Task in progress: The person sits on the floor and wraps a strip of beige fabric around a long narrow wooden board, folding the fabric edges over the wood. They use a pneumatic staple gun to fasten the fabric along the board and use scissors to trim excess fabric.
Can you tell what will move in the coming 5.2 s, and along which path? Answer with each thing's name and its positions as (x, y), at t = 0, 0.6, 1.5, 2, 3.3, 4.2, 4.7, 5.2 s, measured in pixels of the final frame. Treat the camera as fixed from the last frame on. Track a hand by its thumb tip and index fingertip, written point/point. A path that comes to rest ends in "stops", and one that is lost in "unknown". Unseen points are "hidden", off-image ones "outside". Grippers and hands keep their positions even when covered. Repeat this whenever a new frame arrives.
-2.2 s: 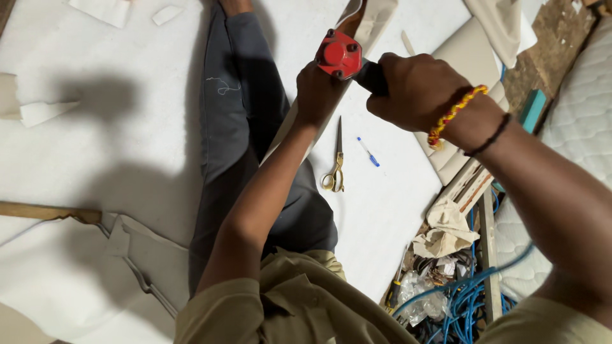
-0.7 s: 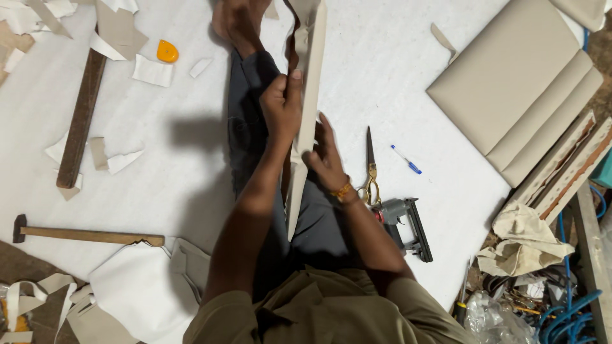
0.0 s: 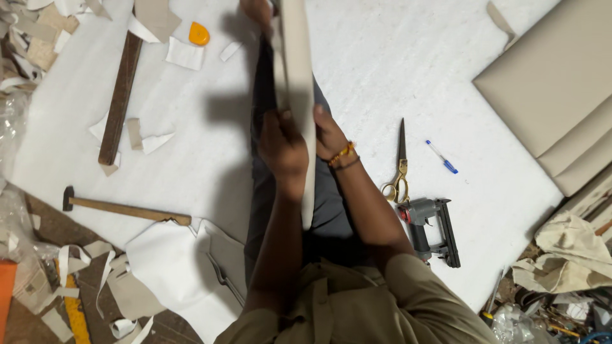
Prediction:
long wooden board wrapped in beige fabric: (296, 81) (231, 115) (327, 91) (330, 88) (367, 97) (363, 112) (354, 99) (320, 99)
red and grey pneumatic staple gun: (430, 227) (430, 227) (430, 227) (430, 227) (454, 212) (346, 128) (426, 131) (441, 232)
left hand: (281, 111)/(284, 116) (204, 122)/(216, 149) (309, 95)/(305, 92) (317, 88)/(313, 110) (369, 89)/(358, 109) (372, 101)/(365, 87) (349, 82)/(345, 95) (307, 88)/(309, 108)
right hand: (316, 106)/(290, 101) (238, 118)/(230, 122) (344, 95)/(302, 84) (324, 110)/(349, 77) (448, 215)/(453, 205) (384, 157)/(403, 133) (440, 158)/(458, 111) (431, 241)/(445, 239)

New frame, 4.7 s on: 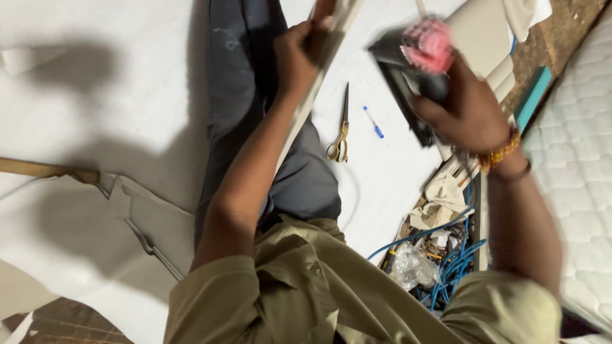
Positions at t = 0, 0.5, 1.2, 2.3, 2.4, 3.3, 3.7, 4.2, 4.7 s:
long wooden board wrapped in beige fabric: (327, 43) (292, 36) (260, 42) (273, 39) (266, 27) (293, 33) (296, 31) (299, 28) (307, 36)
red and grey pneumatic staple gun: (419, 72) (370, 187) (362, 190) (362, 190) (362, 190) (362, 190) (362, 190) (362, 190) (356, 196)
left hand: (327, 22)/(317, 37) (283, 17)/(276, 44) (241, 67)/(241, 86) (262, 12)/(264, 40) (253, 9)/(257, 38) (278, 15)/(280, 47) (284, 16)/(291, 40) (293, 13)/(290, 43) (310, 17)/(297, 47)
right hand: (417, 102)/(431, 63) (360, 195)/(370, 194) (296, 54)/(268, 42) (291, 17)/(247, 6) (273, 32)/(280, 2) (282, 83)/(314, 40) (325, 7)/(286, 9) (344, 79)/(336, 75) (335, 207)/(350, 208)

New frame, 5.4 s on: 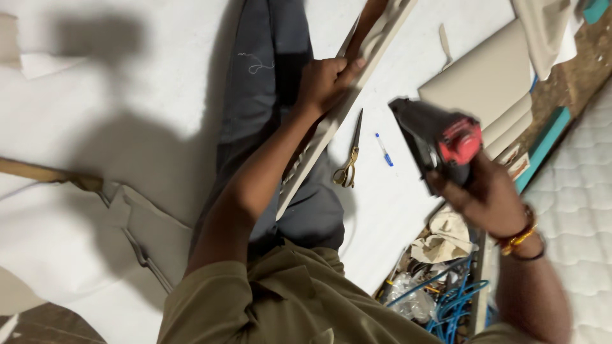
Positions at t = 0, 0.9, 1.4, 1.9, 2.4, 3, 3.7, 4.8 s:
long wooden board wrapped in beige fabric: (359, 72) (348, 69) (315, 59) (296, 41) (329, 44) (334, 88) (258, 108) (256, 129)
red and grey pneumatic staple gun: (440, 143) (393, 79) (385, 216) (377, 220) stops
left hand: (362, 61)/(342, 84) (345, 60)/(345, 56) (299, 71)/(295, 83) (271, 70)/(273, 83) (287, 81)/(290, 98) outside (252, 91)/(238, 113) (260, 110)/(250, 121)
right hand: (438, 182)/(448, 154) (400, 121)/(423, 99) (370, 218)/(385, 212) (346, 180)/(350, 170) (313, 100)/(315, 56) (382, 17)/outside (259, 167)/(275, 129) (264, 182)/(270, 147)

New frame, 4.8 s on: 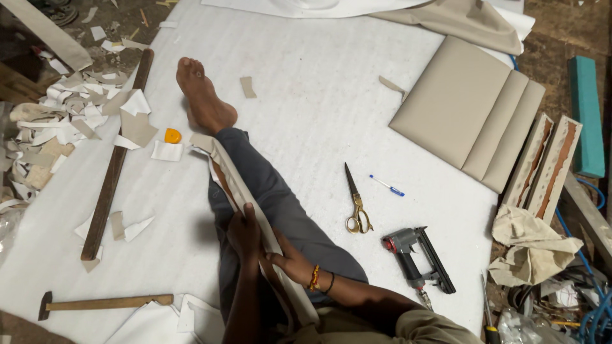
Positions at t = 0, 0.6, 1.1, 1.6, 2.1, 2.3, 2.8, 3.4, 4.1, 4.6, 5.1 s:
red and grey pneumatic staple gun: (419, 256) (419, 256) (419, 256) (419, 256) (419, 256) (419, 256) (416, 253) (425, 237) (258, 214) (253, 208) (258, 187)
left hand: (248, 204)/(251, 215) (259, 221)/(257, 222) (251, 221)/(258, 228) (253, 224)/(260, 234) (252, 225)/(258, 233) (253, 226)/(259, 234) (255, 221)/(261, 228) (257, 219)/(261, 223) (263, 219)/(265, 223) (261, 219)/(263, 224) (255, 204)/(259, 216)
right hand: (269, 254)/(271, 227) (279, 271)/(280, 242) (266, 259)/(259, 218) (273, 259)/(268, 216) (268, 250)/(257, 205) (266, 254)/(246, 217) (393, 271)/(407, 259) (418, 247)/(427, 242) (283, 216)/(277, 204) (278, 209)/(275, 198) (285, 193)/(278, 182)

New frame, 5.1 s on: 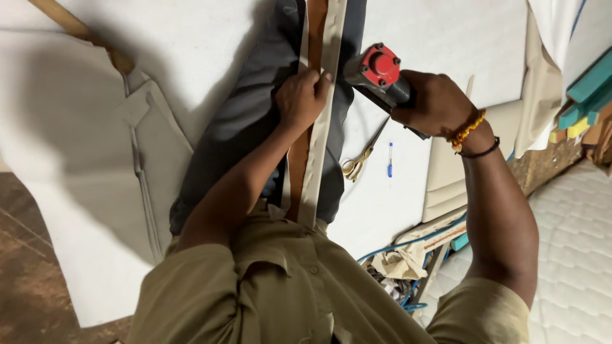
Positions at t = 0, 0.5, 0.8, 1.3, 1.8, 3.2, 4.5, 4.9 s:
long wooden board wrapped in beige fabric: (321, 69) (316, 79) (317, 77) (316, 79) (316, 89) stops
red and grey pneumatic staple gun: (385, 79) (332, 65) (316, 61) (400, 162) (381, 199) (367, 196) (349, 110) (367, 128)
left hand: (329, 73)/(316, 86) (316, 78)/(311, 81) (314, 80)/(310, 81) (326, 110)/(306, 118) (318, 111)/(307, 117) (316, 106)/(309, 110) (317, 108)/(311, 106) (318, 119)/(314, 113)
right hand: (397, 114)/(397, 94) (363, 96)/(364, 77) (355, 88)/(362, 77) (383, 177)/(402, 167) (353, 167)/(371, 153) (342, 199)/(361, 201) (370, 137)/(375, 122) (384, 154)/(385, 135)

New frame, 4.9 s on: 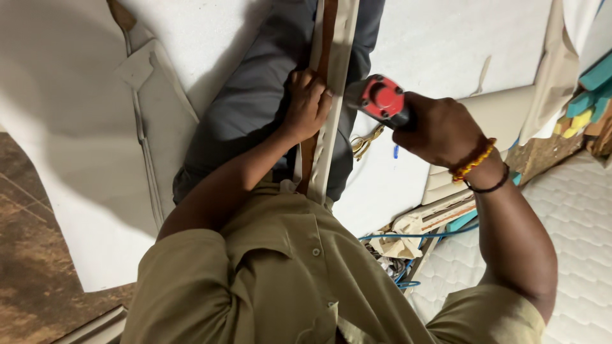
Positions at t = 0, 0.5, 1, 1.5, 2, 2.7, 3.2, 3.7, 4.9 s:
long wooden board wrapped in beige fabric: (330, 62) (331, 54) (329, 61) (319, 49) (328, 41) (319, 18) (313, 13) (306, 8) (465, 31)
red and grey pneumatic staple gun: (384, 103) (340, 102) (415, 163) (368, 185) (366, 198) stops
left hand: (331, 92)/(327, 85) (327, 100)/(331, 84) (330, 86)/(341, 60) (304, 78)/(325, 75) (313, 49)/(326, 46) (300, 55)/(324, 50) outside outside (486, 13)/outside
right hand: (399, 132)/(401, 112) (370, 124)/(373, 109) (396, 170)/(417, 165) (361, 176)/(369, 172) (312, 165)/(339, 132) (287, 161)/(323, 122) (296, 162)/(328, 122) (288, 159)/(325, 122) (347, 155)/(374, 124)

